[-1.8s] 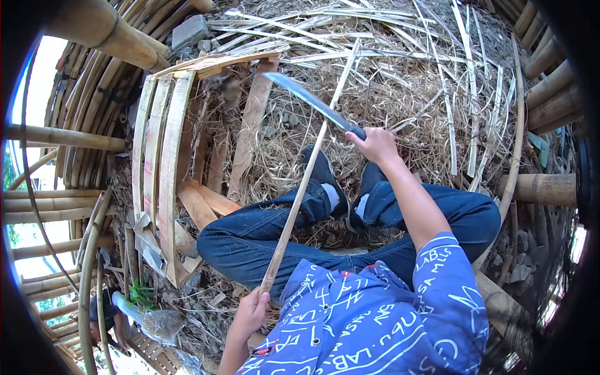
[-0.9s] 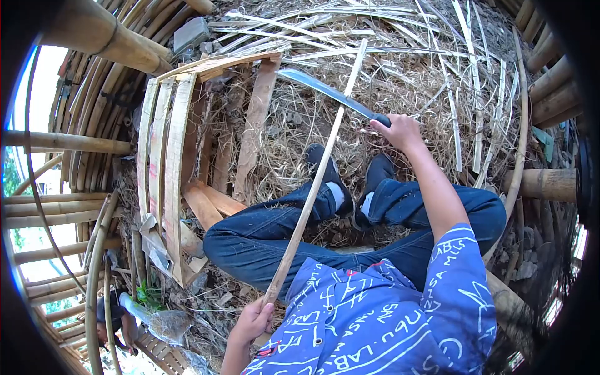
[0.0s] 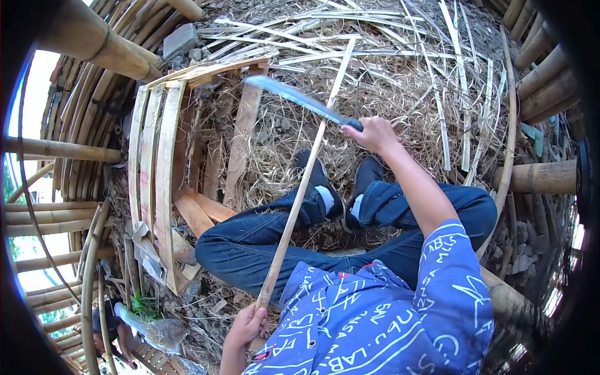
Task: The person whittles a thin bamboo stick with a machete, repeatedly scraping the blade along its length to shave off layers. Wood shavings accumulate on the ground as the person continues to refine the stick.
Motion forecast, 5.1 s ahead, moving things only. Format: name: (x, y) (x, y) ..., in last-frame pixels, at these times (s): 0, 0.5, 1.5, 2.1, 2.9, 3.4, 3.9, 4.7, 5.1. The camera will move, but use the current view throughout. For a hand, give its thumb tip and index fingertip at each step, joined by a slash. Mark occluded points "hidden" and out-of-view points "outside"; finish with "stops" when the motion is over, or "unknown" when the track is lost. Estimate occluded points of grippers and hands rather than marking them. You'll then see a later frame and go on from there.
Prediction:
machete with dark handle: (307, 102) (369, 82) (263, 210) (293, 165) (291, 148) (312, 107) (250, 231) (308, 133) (300, 152)
thin bamboo stick: (307, 178) (338, 193) (293, 158) (306, 165) (307, 167) (311, 170) (313, 165) (316, 175) (315, 172)
left hand: (263, 305)/(265, 313) (266, 318)/(267, 324) (270, 268)/(258, 269) (281, 280)/(274, 283) (277, 285)/(270, 285) (276, 292)/(269, 291) (287, 277)/(287, 279) (290, 287)/(290, 291) (291, 283)/(292, 285)
right hand: (342, 128)/(361, 130) (389, 106)/(403, 119) (310, 229)/(330, 226) (331, 184)/(354, 180) (331, 162)/(352, 157) (340, 132)/(362, 135) (305, 253)/(324, 246) (345, 160)/(365, 164) (338, 180)/(354, 182)

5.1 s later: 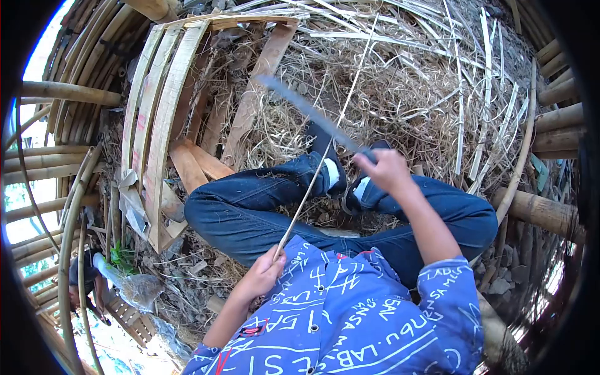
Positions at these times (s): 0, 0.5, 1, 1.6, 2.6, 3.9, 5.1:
machete with dark handle: (319, 119) (341, 104) (273, 187) (354, 91) (319, 104) (348, 81) (290, 154)
thin bamboo stick: (331, 142) (340, 151) (333, 140) (335, 155) (329, 145) (327, 145) (322, 145)
left hand: (284, 257)/(285, 259) (283, 265)/(282, 266) (283, 258)/(283, 260) (280, 268)/(279, 271) (280, 262)/(279, 266) (281, 261)/(281, 265) (282, 255)/(280, 262)
right hand: (354, 156)/(368, 162) (372, 140)/(389, 151) (328, 208)/(347, 208) (376, 124)/(393, 135) (361, 128)/(379, 134) (378, 118)/(394, 129) (340, 181)/(363, 179)

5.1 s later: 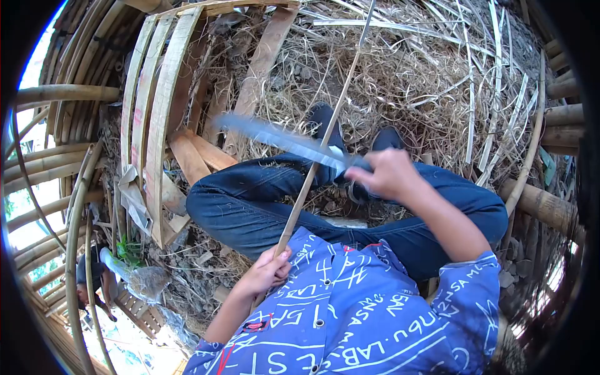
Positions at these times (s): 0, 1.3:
machete with dark handle: (294, 144) (314, 117)
right hand: (348, 173)/(372, 170) (357, 147)/(379, 148)

